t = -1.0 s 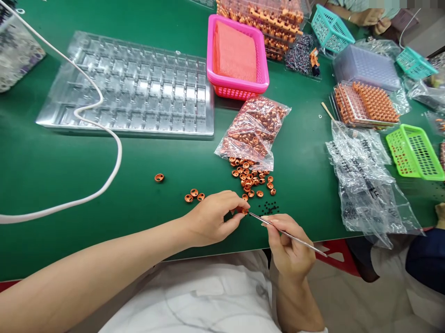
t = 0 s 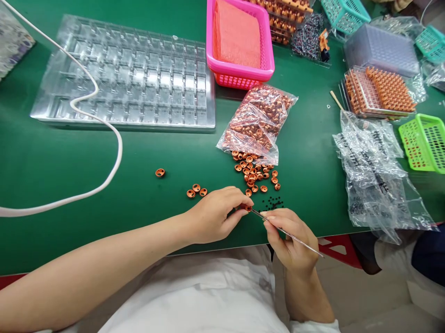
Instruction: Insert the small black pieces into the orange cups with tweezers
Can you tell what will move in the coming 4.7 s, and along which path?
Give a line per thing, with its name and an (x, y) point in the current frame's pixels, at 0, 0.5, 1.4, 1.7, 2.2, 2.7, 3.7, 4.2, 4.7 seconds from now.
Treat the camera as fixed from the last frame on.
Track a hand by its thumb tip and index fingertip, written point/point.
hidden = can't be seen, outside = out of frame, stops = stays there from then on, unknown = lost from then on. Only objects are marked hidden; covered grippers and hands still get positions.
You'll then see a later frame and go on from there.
metal tweezers: (287, 233) (318, 245) (265, 245) (267, 246) (268, 246) (264, 245) (262, 244) (288, 250) (265, 249)
orange cup: (248, 207) (249, 210) (250, 221) (251, 221) (253, 223) (252, 225) (251, 222) (254, 225) (252, 226)
left hand: (246, 208)/(252, 210) (246, 209)/(253, 211) (250, 223)/(258, 225) (250, 222)/(258, 226) (250, 225)/(257, 229) (250, 226)/(257, 230) (249, 224)/(256, 229) (252, 224)/(259, 228) (250, 226)/(257, 233)
right hand: (267, 225)/(269, 221) (290, 232)/(283, 225) (264, 235)/(249, 228) (267, 237)/(250, 228) (266, 238)/(253, 231) (264, 235)/(248, 230) (255, 232)/(248, 231) (267, 230)/(267, 230) (262, 239)/(250, 233)

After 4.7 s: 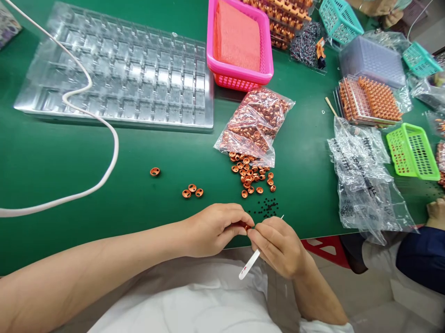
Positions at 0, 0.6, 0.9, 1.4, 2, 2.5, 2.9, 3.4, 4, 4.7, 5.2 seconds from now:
metal tweezers: (259, 250) (257, 252) (255, 251) (262, 252) (257, 249) (258, 253) (256, 249) (305, 239) (304, 239) (313, 236) (322, 234)
orange cup: (248, 227) (247, 228) (246, 228) (247, 229) (246, 228) (247, 229) (246, 228) (250, 227) (250, 227) (208, 195) hidden
left hand: (245, 228)/(252, 234) (245, 227)/(251, 234) (243, 230)/(251, 235) (243, 229)/(251, 234) (243, 228)/(250, 234) (243, 228)/(250, 234) (244, 228)/(250, 235) (247, 226)/(254, 229) (248, 227)/(254, 229) (206, 194)/(208, 201) (236, 199)/(237, 191)
right hand: (257, 240)/(245, 234) (255, 240)/(243, 236) (251, 239)/(243, 239) (255, 238)/(247, 233) (255, 241)/(244, 236) (253, 241)/(243, 237) (250, 240)/(243, 238) (282, 222)/(282, 223) (283, 224)/(283, 225) (303, 227)/(290, 220) (320, 232)/(302, 219)

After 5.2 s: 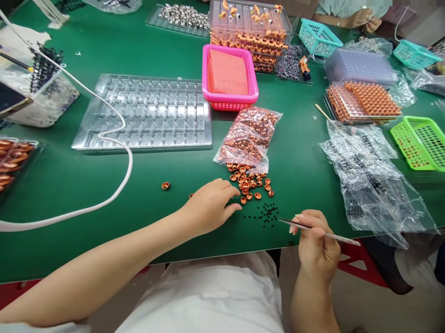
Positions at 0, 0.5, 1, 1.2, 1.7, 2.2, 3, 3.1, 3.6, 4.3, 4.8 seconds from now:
metal tweezers: (318, 232) (314, 231) (301, 224) (302, 225) (292, 226) (289, 226) (291, 233) (285, 232) (277, 234) (268, 243) (266, 248)
orange cup: (243, 200) (243, 200) (241, 200) (239, 204) (238, 206) (238, 205) (239, 207) stops
left hand: (236, 206)/(237, 198) (240, 199)/(245, 199) (238, 202)/(240, 201) (236, 206)/(237, 206) (236, 207)/(240, 210) (236, 208)/(239, 209) (237, 210)/(242, 211) stops
right hand: (317, 230)/(298, 220) (312, 229)/(296, 223) (287, 221)/(287, 217) (287, 222)/(286, 218) (275, 220)/(275, 215) (274, 220)/(272, 216) (270, 224)/(270, 221) (266, 225)/(265, 221) (259, 226)/(258, 220) (253, 227)/(250, 223) (252, 231)/(249, 226)

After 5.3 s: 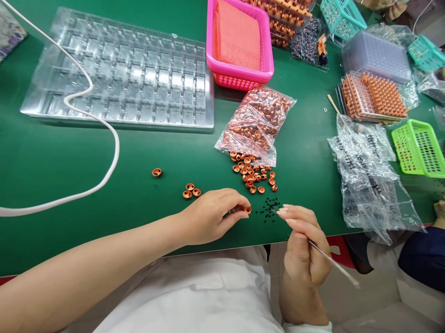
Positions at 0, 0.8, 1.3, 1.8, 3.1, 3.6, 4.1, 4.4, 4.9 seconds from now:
metal tweezers: (320, 251) (269, 248) (268, 255) (266, 254) (266, 255) (290, 252) (325, 242) (330, 243) (307, 225)
orange cup: (248, 210) (248, 226) (248, 229) (248, 231) (250, 229) (221, 206) hidden hidden hidden
orange cup: (252, 190) (252, 190) (252, 190) (252, 190) (252, 190) (252, 190) (253, 189) (253, 189) (246, 206)
left hand: (247, 212)/(248, 212) (251, 228)/(252, 229) (251, 230)/(252, 233) (251, 232)/(253, 236) (251, 229)/(253, 235) (219, 203)/(221, 209) (247, 189)/(251, 189) (250, 187)/(251, 189) (242, 205)/(246, 206)
right hand: (299, 233)/(287, 224) (260, 239)/(248, 234) (262, 244)/(248, 237) (257, 241)/(246, 239) (256, 241)/(247, 235) (269, 230)/(270, 232) (306, 231)/(300, 227) (320, 236)/(305, 228) (310, 226)/(295, 217)

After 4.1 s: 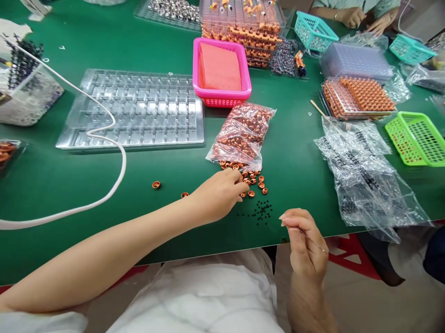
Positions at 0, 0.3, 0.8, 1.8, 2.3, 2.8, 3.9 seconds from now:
metal tweezers: (310, 238) (315, 238) (293, 223) (283, 229) (281, 231) (280, 232) (270, 235)
orange cup: (243, 193) (244, 193) (233, 208) (232, 202) (232, 204) (233, 204) (233, 211)
left hand: (238, 194)/(243, 194) (242, 192)/(244, 194) (231, 208)/(235, 208) (231, 207)/(236, 203) (232, 207)/(235, 206) (230, 208)/(236, 207) (234, 213)/(238, 213)
right hand: (293, 228)/(286, 225) (306, 232)/(290, 226) (296, 223)/(282, 216) (269, 227)/(267, 221) (268, 228)/(265, 222) (266, 228)/(264, 224) (256, 230)/(251, 223)

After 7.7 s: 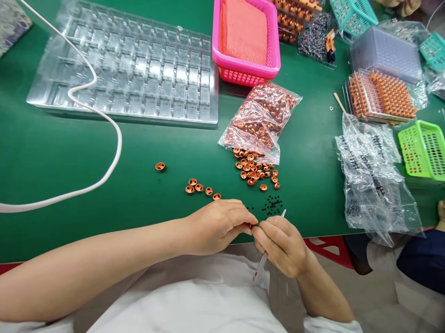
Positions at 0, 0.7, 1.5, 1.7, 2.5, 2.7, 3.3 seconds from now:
metal tweezers: (268, 249) (292, 255) (273, 250) (272, 249) (269, 253) stops
right hand: (260, 239)/(248, 232) (268, 229)/(268, 230) (262, 237)/(255, 233) (261, 239)/(253, 232) (260, 243)/(250, 238) stops

